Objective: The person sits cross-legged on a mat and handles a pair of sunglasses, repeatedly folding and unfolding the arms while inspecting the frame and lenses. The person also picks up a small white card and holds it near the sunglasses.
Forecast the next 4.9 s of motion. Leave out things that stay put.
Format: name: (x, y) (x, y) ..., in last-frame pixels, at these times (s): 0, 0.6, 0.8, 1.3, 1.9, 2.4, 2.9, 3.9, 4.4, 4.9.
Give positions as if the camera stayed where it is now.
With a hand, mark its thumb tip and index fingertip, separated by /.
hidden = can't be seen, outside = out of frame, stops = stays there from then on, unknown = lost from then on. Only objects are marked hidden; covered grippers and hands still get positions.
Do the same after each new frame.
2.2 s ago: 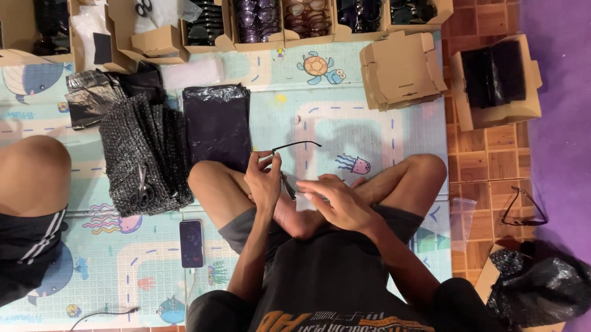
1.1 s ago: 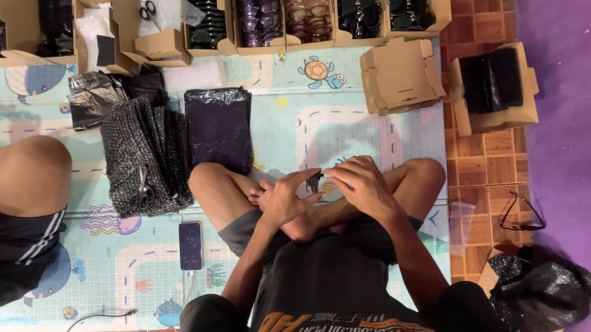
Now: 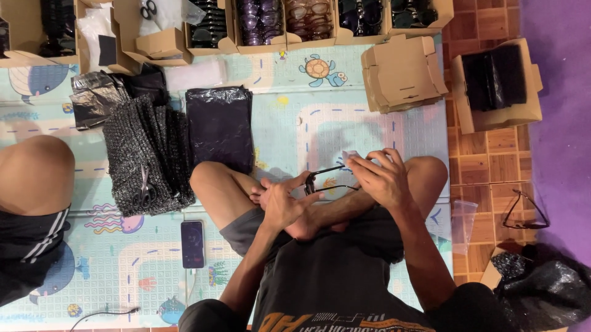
black sunglasses: (310, 182) (295, 165) (299, 165) (297, 168) (303, 175) (311, 176) (309, 180) (303, 175) (315, 179) (313, 181)
small white card-like wipe: (350, 158) (322, 187) (325, 192) (338, 193) (356, 182) (327, 190) (324, 191) (348, 178) (329, 187) (330, 189)
left hand: (318, 197)/(305, 174) (313, 193)/(322, 172) (311, 193)/(323, 176) (309, 192)/(314, 175) (310, 190)/(305, 169) (320, 195)/(318, 180) (312, 197)/(315, 177) (313, 188)/(305, 167) (324, 194)/(319, 173) (326, 197)/(321, 177)
right hand: (354, 162)/(349, 163) (322, 180)/(324, 181) (324, 185)/(327, 187) (337, 183)/(340, 187) (355, 173)/(356, 170) (322, 181)/(325, 183) (318, 180)/(324, 184) (349, 169)/(348, 169) (326, 176)/(327, 177) (324, 180)/(325, 182)

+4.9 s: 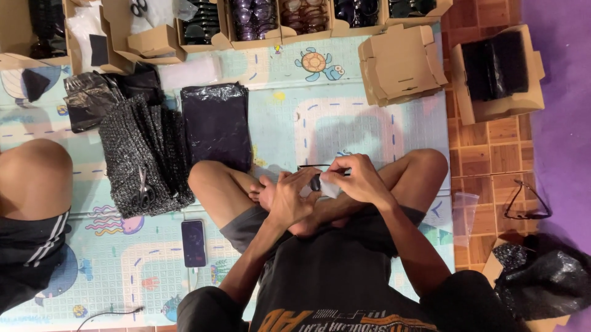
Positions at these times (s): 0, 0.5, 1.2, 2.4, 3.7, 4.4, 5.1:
black sunglasses: (312, 178) (304, 172) (277, 163) (308, 176) (290, 169) (306, 173) (306, 172)
small white card-like wipe: (330, 186) (357, 178) (378, 165) (318, 174) (360, 180) (337, 155) (323, 175)
left hand: (326, 194)/(321, 174) (315, 188)/(305, 166) (291, 176)/(275, 156) (318, 187)/(313, 165) (303, 188)/(295, 164) (318, 193)/(316, 167) (315, 188)/(313, 163)
right hand: (324, 177)/(325, 179) (352, 167)/(356, 169) (381, 154)/(383, 156) (319, 175)/(318, 169) (356, 179)/(358, 188) (337, 152)/(329, 159) (332, 167)/(320, 166)

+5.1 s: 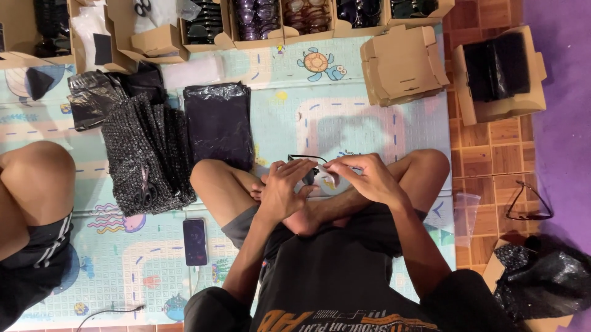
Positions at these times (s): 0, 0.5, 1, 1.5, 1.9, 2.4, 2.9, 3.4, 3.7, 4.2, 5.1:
black sunglasses: (308, 172) (293, 153) (298, 153) (252, 151) (298, 163) (325, 181) (330, 163) (321, 190) (319, 189) (302, 186) (311, 205)
small white card-like wipe: (326, 174) (322, 185) (341, 195) (383, 178) (389, 141) (325, 167) (331, 163) (329, 204) (330, 209) (350, 211) (373, 210)
left hand: (318, 187)/(316, 163) (303, 182)/(318, 168) (297, 182)/(314, 173) (270, 163)/(257, 150) (306, 195)/(300, 169) (334, 213)/(339, 194) (323, 197)/(333, 184) (321, 198)/(329, 180) (324, 201)/(328, 186) (302, 198)/(317, 181) (307, 217)/(327, 197)
right hand: (335, 166)/(323, 165) (321, 182)/(318, 176) (338, 190)/(337, 187) (376, 172)/(376, 165) (395, 130)/(392, 128) (335, 163)/(327, 154) (344, 164)/(343, 155) (333, 207)/(328, 201) (332, 212)/(330, 205) (349, 212)/(349, 205) (371, 206)/(363, 211)

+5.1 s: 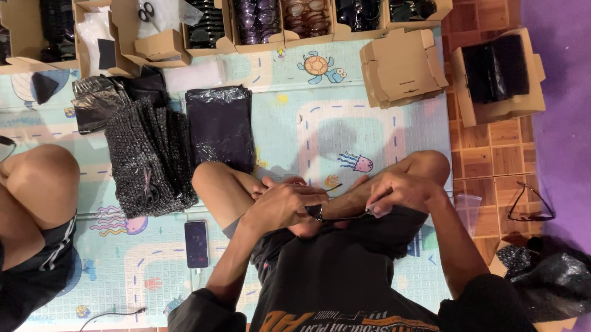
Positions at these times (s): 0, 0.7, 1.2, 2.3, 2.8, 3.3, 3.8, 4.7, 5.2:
black sunglasses: (312, 207) (305, 191) (303, 198) (312, 205) (317, 221) (319, 234) (308, 254) (328, 295) (291, 233)
small white card-like wipe: (374, 211) (380, 158) (364, 169) (320, 201) (330, 196) (328, 203) (361, 221) (328, 269) (302, 177)
left hand: (308, 218)/(328, 198) (314, 184)/(303, 170) (310, 186)/(298, 185) (311, 186)/(306, 203) (326, 204)/(318, 214) (327, 216)/(315, 226) (318, 239)/(315, 252) (341, 268)/(330, 259) (310, 202)/(283, 220)
right hand: (371, 207)/(364, 211) (384, 153)/(374, 160) (364, 159)/(369, 173) (325, 195)/(325, 194) (337, 191)/(331, 192) (336, 201)/(330, 205) (372, 209)/(368, 216) (347, 254)/(337, 273) (320, 172)/(317, 182)

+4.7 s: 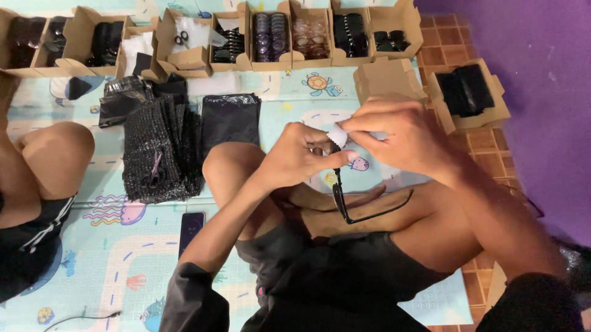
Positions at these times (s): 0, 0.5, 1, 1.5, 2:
black sunglasses: (337, 181) (306, 113) (312, 87) (307, 92) (302, 102)
small white card-like wipe: (338, 136) (318, 61) (347, 52) (357, 53) (366, 85)
left hand: (348, 157)/(337, 160) (324, 73)/(300, 101) (320, 60)/(316, 80) (310, 68)/(321, 77) (308, 80)/(308, 73)
right hand: (354, 121)/(346, 135) (332, 58)/(330, 62) (360, 48)/(355, 49) (359, 49)/(358, 49) (364, 75)/(366, 87)

